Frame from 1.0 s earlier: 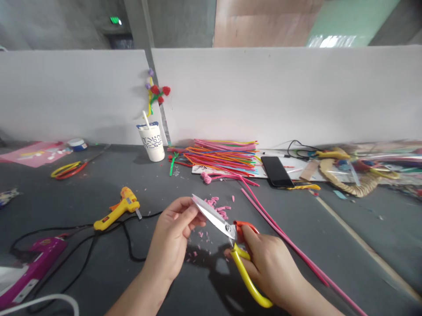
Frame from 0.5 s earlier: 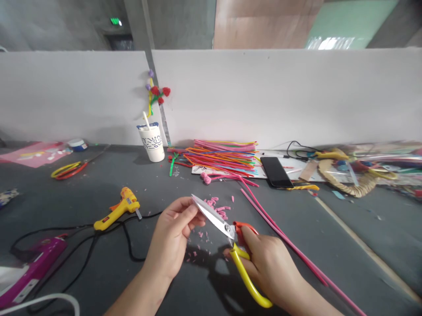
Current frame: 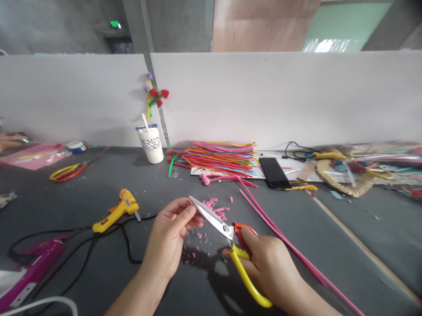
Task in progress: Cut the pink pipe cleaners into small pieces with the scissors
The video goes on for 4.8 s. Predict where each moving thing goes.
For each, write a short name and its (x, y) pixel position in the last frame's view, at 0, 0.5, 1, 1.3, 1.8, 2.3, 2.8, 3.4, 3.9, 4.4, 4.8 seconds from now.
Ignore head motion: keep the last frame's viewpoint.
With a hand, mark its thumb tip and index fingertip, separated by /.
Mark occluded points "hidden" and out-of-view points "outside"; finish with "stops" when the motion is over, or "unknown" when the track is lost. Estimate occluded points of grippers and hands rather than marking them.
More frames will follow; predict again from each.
scissors with yellow and orange handles: (231, 240) (254, 226) (246, 230) (244, 230) (231, 238) (232, 240) (233, 241) (249, 232) (249, 228) (240, 231) (232, 238)
short pink pipe cleaner piece: (194, 206) (229, 236) (238, 253) (218, 224) (196, 210) (196, 210) (196, 209) (217, 224) (236, 248) (212, 217) (195, 205)
left hand: (195, 206)/(197, 204) (230, 237)/(233, 245) (241, 251)/(242, 255) (224, 228)/(222, 228) (199, 210)/(202, 211) (200, 210)/(202, 214) (200, 209)/(202, 211) (219, 227)/(219, 231) (239, 249)/(238, 252) (215, 219)/(214, 220) (198, 209)/(202, 208)
right hand: (231, 248)/(246, 254) (236, 234)/(234, 238) (237, 245)/(242, 250) (236, 242)/(244, 246) (230, 249)/(237, 243) (229, 249)/(238, 247) (229, 249)/(241, 252) (234, 238)/(238, 246) (237, 244)/(242, 248) (233, 246)/(243, 249) (233, 247)/(237, 240)

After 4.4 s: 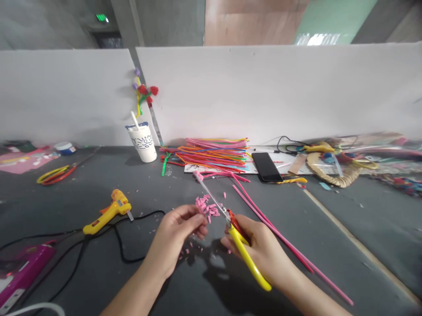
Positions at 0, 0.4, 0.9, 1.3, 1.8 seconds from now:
scissors with yellow and orange handles: (230, 226) (223, 232) stops
short pink pipe cleaner piece: (202, 213) (185, 202) stops
left hand: (205, 215)/(205, 216) (188, 206)/(192, 205) stops
right hand: (224, 240)/(234, 242) (224, 242)/(229, 234) (221, 241)/(229, 239) (221, 241)/(231, 241) (220, 242)/(233, 244)

